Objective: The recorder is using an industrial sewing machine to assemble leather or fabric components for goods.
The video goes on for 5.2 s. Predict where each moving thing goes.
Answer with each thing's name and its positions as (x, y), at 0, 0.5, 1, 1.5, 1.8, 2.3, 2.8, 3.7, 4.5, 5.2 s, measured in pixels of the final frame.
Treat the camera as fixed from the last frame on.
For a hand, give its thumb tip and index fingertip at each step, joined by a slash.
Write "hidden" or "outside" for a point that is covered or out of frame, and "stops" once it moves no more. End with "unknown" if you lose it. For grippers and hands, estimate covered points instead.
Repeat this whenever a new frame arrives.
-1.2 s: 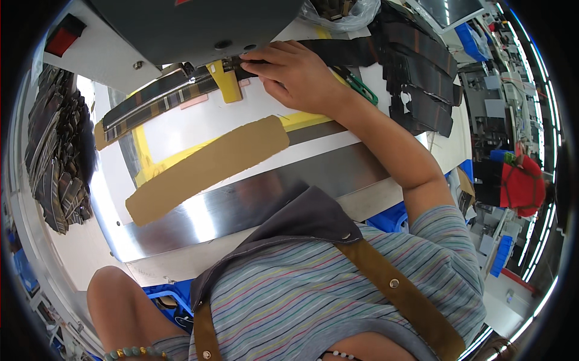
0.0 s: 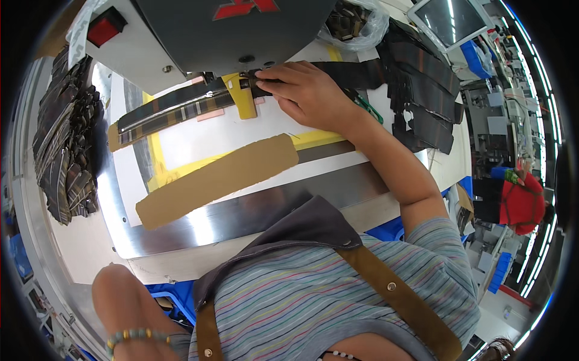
dark striped fabric strip: (252, 85) (249, 85) (247, 83) (247, 83) (246, 83) (246, 86) (247, 87) (249, 82) (248, 102) (266, 165)
left hand: outside (220, 114)/(218, 89) (219, 109)/(217, 84) (219, 108)/(216, 83) (220, 109)/(216, 83) (219, 110)/(216, 88) (220, 114)/(216, 90) (192, 115)/(206, 87) (189, 159)/(200, 137) (242, 185)/(252, 155)
right hand: (282, 97)/(266, 87) (278, 95)/(264, 85) (278, 92)/(263, 82) (280, 91)/(265, 80) (278, 92)/(264, 82) (278, 93)/(261, 83) (278, 93)/(262, 86) (275, 98)/(262, 82) (273, 161)/(269, 148) (296, 201)/(296, 191)

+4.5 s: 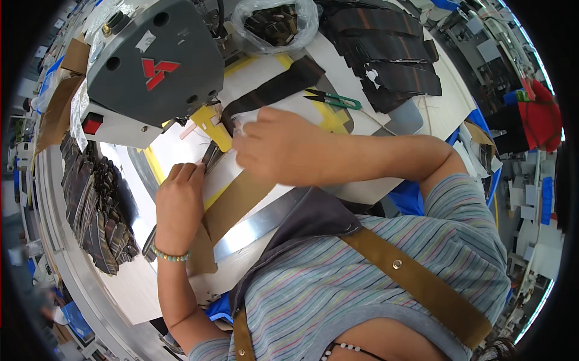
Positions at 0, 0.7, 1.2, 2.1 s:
dark striped fabric strip: (226, 125) (256, 169) (263, 170) (218, 176)
left hand: (199, 186)/(201, 166) (243, 192)/(241, 165) (246, 179)/(252, 153) (191, 197)/(199, 152)
right hand: (261, 164)/(255, 155) (293, 191)/(290, 183) (324, 95)/(321, 86) (272, 100)/(269, 90)

